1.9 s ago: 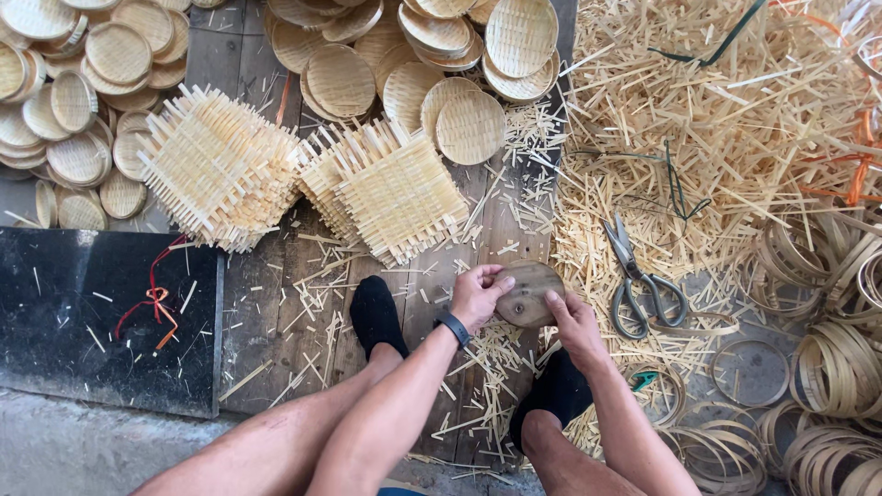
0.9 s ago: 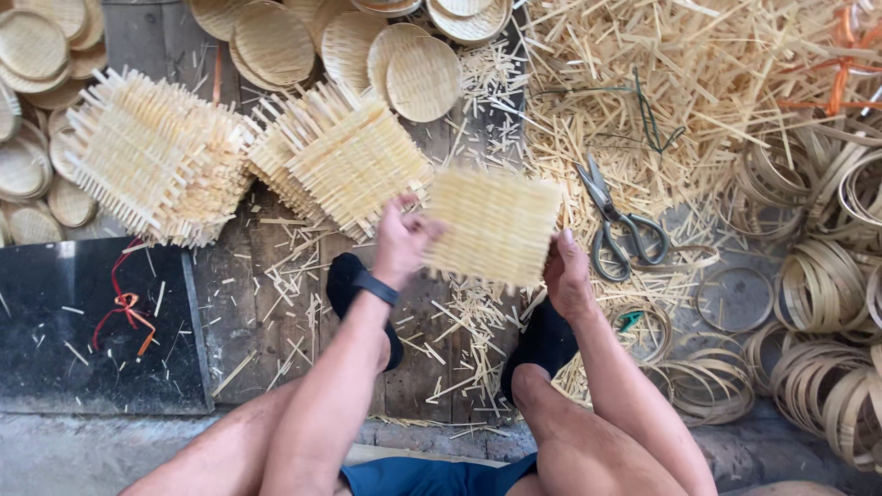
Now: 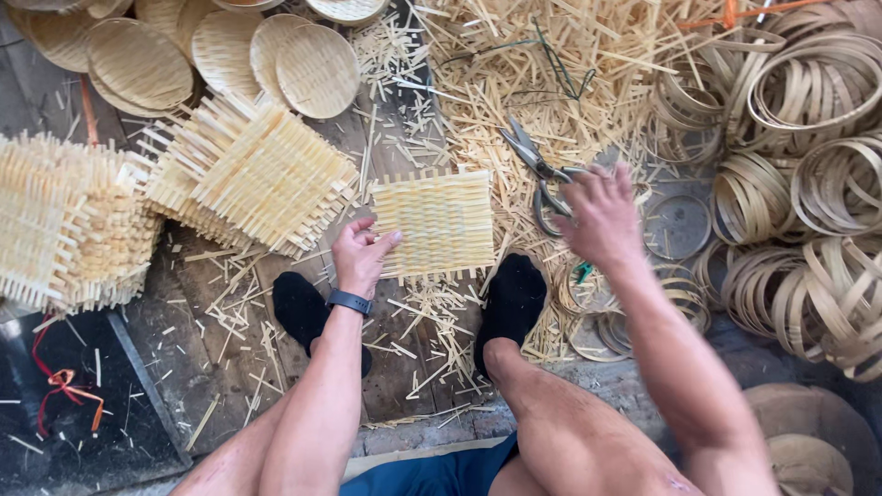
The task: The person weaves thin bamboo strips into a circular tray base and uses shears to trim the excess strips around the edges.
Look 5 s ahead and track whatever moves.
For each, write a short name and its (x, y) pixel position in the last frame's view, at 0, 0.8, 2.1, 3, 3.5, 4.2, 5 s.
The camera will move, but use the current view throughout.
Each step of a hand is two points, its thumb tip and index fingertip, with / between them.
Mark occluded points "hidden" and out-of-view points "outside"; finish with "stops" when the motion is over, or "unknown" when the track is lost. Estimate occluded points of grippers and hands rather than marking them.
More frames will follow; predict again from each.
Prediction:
woven bamboo mat: (433, 225) (440, 275) stops
thin bamboo hoop: hidden (582, 233) (528, 311) (476, 238) (470, 236) (445, 206) (448, 206)
left hand: (397, 236)/(372, 220) (503, 226)/(523, 226) (454, 167)/(491, 240) (438, 190)/(423, 218) (442, 195)/(432, 215) (413, 212)/(404, 198) (413, 210)/(405, 202)
right hand: (555, 216)/(562, 185) (656, 220)/(631, 211) (497, 255)/(500, 243) (515, 194)/(549, 238) (499, 196)/(525, 230) (483, 200)/(486, 191) (482, 199)/(489, 189)

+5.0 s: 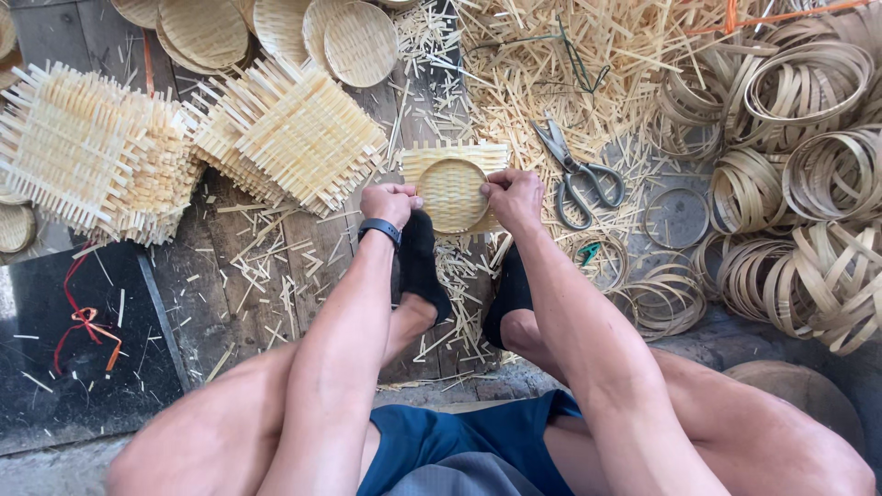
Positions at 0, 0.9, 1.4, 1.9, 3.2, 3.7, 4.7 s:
large metal shears: (572, 169) (572, 169) (572, 169) (572, 169) (525, 199) (516, 192) (516, 196)
woven bamboo mat: (453, 189) (449, 163) (468, 129) (473, 155) (459, 94) (461, 93) (505, 92)
left hand: (418, 199)/(412, 191) (449, 168)/(447, 153) (461, 147)/(457, 149) (457, 159)/(448, 157) (450, 206)/(436, 167) (453, 202)/(436, 171) (446, 208)/(455, 173)
right hand: (485, 187)/(491, 179) (480, 197)/(479, 222) (461, 207)/(460, 230) (545, 133)/(547, 141) (525, 220)/(549, 199) (532, 207)/(553, 191) (545, 204)/(554, 199)

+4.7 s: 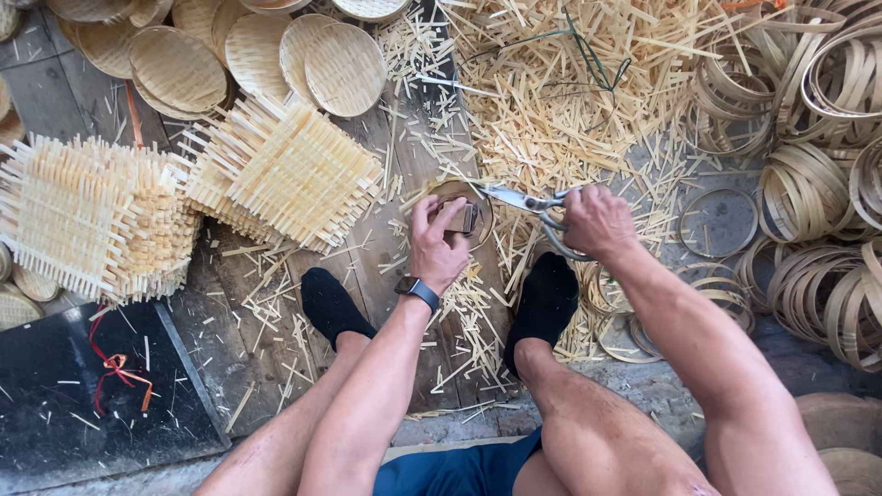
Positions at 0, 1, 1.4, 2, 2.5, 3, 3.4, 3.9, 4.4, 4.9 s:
round wooden mold with block handle: (460, 216) (460, 218) (455, 221) (453, 224) (452, 228) (454, 232) (458, 237) (475, 260) (476, 245) (469, 237)
large metal shears: (537, 205) (532, 200) (528, 202) (514, 205) (519, 206) (522, 210) (593, 155) stops
woven bamboo mat: (458, 209) (459, 212) (455, 215) (453, 221) (452, 225) (454, 231) (458, 237) (475, 260) (476, 245) (476, 250)
thin bamboo hoop: (459, 215) (459, 216) (455, 219) (453, 223) (452, 226) (454, 232) (458, 235) (476, 259) (476, 243) (476, 244)
left hand: (455, 235)/(460, 200) (457, 237)/(468, 206) (471, 241)/(453, 203) (442, 240)/(463, 216) (445, 247)/(465, 216) (441, 249)/(466, 228) (434, 216)/(424, 208) (451, 244)/(447, 238) (451, 260)/(456, 250) (456, 257)/(449, 240)
right hand: (571, 215)/(582, 207) (541, 217)/(574, 194) (541, 223)/(569, 190) (547, 215)/(561, 198) (554, 218)/(563, 196) (553, 219)/(568, 211) (557, 210)/(574, 181) (497, 236)/(496, 235) stops

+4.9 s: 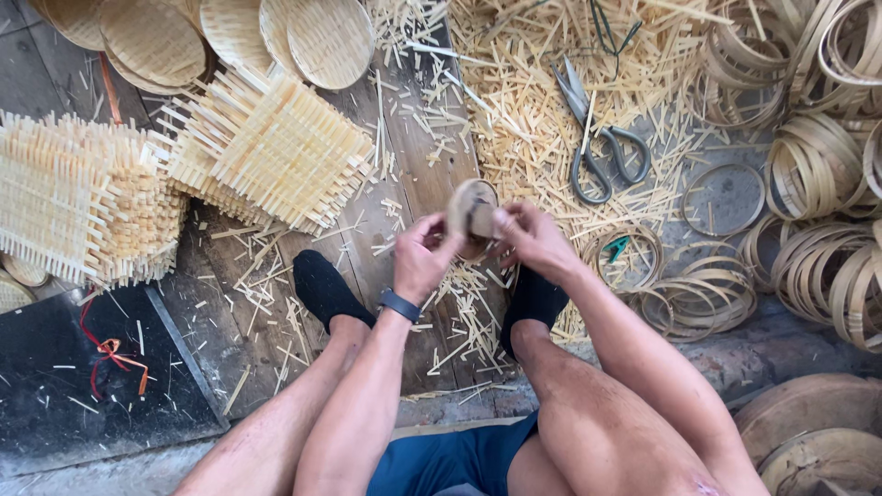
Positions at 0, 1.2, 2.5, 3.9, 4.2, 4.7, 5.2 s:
woven bamboo mat: (289, 149) (289, 149) (457, 202) (454, 220) stops
thin bamboo hoop: hidden hidden hidden (612, 233) (568, 314) (539, 326) (470, 224)
left hand: (457, 236)/(449, 218) (441, 196)/(442, 193) (415, 217)/(388, 195) (585, 217)/(585, 182) (484, 214)/(527, 230) (449, 175)/(484, 251) (405, 160)/(427, 169)
right hand: (499, 216)/(502, 216) (501, 191)/(477, 194) (486, 203)/(487, 189) (619, 197)/(615, 203) (570, 255)/(567, 235) (522, 278)/(490, 253) (495, 255)/(510, 235)

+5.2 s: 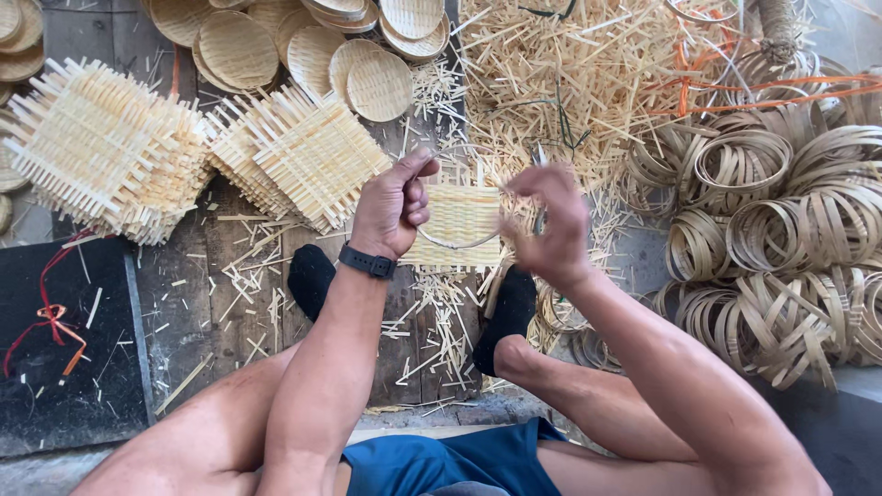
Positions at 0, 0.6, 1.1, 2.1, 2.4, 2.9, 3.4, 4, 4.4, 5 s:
woven bamboo mat: (455, 225) (455, 225) (455, 225) (455, 225) (455, 225) (455, 225) (455, 225) (445, 212) stops
thin bamboo hoop: (458, 214) (454, 226) (458, 231) (427, 227) (426, 227) (430, 231) (436, 234) (438, 234) (432, 230) (425, 221)
left hand: (419, 154)/(428, 169) (429, 183)/(419, 199) (432, 186)/(413, 207) (396, 226)/(391, 215) (393, 225)/(388, 215) (397, 229)/(390, 219) (400, 226)/(394, 223) (440, 199)/(438, 197) (434, 196)/(427, 204) (433, 206)/(431, 189)
right hand: (495, 205)/(506, 192) (481, 181)/(496, 218) (490, 188)/(513, 222) (460, 221)/(465, 215) (460, 220)/(463, 216) (462, 225)/(467, 219) (465, 227)/(473, 221) (428, 258)/(422, 276) (444, 240)/(442, 254) (569, 154)/(570, 170)

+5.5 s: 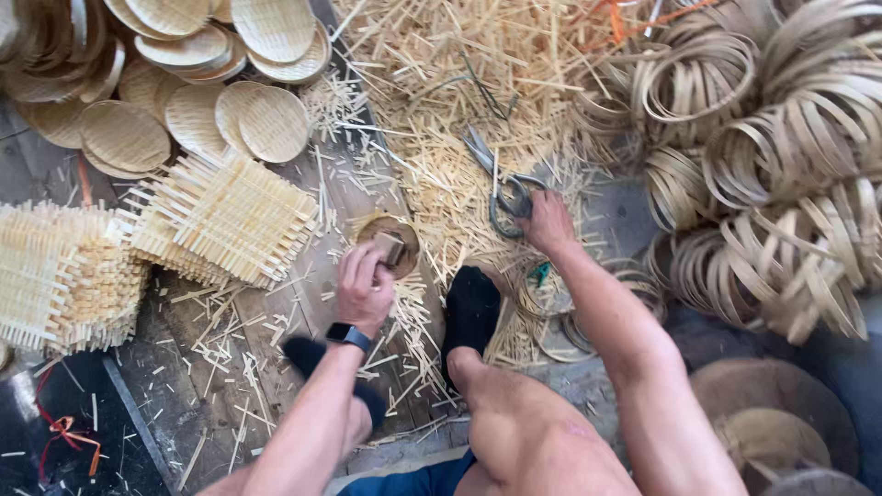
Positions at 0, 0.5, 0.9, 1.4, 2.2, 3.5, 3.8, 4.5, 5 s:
round wooden mold with block handle: (389, 247) (378, 246) (379, 246) (366, 219) (376, 230) (375, 230) (380, 231) (382, 234) (382, 239)
large metal shears: (502, 180) (524, 261) (540, 112) (516, 156) (446, 228) (451, 213) (439, 215) (442, 219) (434, 219)
woven bamboo mat: (386, 244) (372, 244) (374, 242) (364, 214) (369, 224) (370, 224) (375, 224) (379, 228) (380, 232)
thin bamboo hoop: (387, 247) (376, 246) (377, 246) (366, 219) (374, 230) (375, 230) (380, 230) (382, 233) (382, 237)
heap of bamboo offcuts: (469, 172) (469, 172) (477, 24) (417, 52) stops
left hand: (379, 268)/(380, 251) (391, 259)/(382, 224) (394, 260)/(374, 231) (380, 242)/(365, 207) (395, 244)/(374, 217) (401, 250)/(380, 219) (392, 247)/(391, 220) (395, 250)/(397, 225) (383, 259)/(387, 217)
right hand: (518, 221)/(534, 198) (521, 273)/(526, 264) (542, 114)/(559, 111) (499, 184)/(524, 185) (473, 232)/(483, 226) (476, 215)/(490, 204) (462, 220)/(479, 204) (456, 232)/(482, 206) (452, 231)/(472, 209)

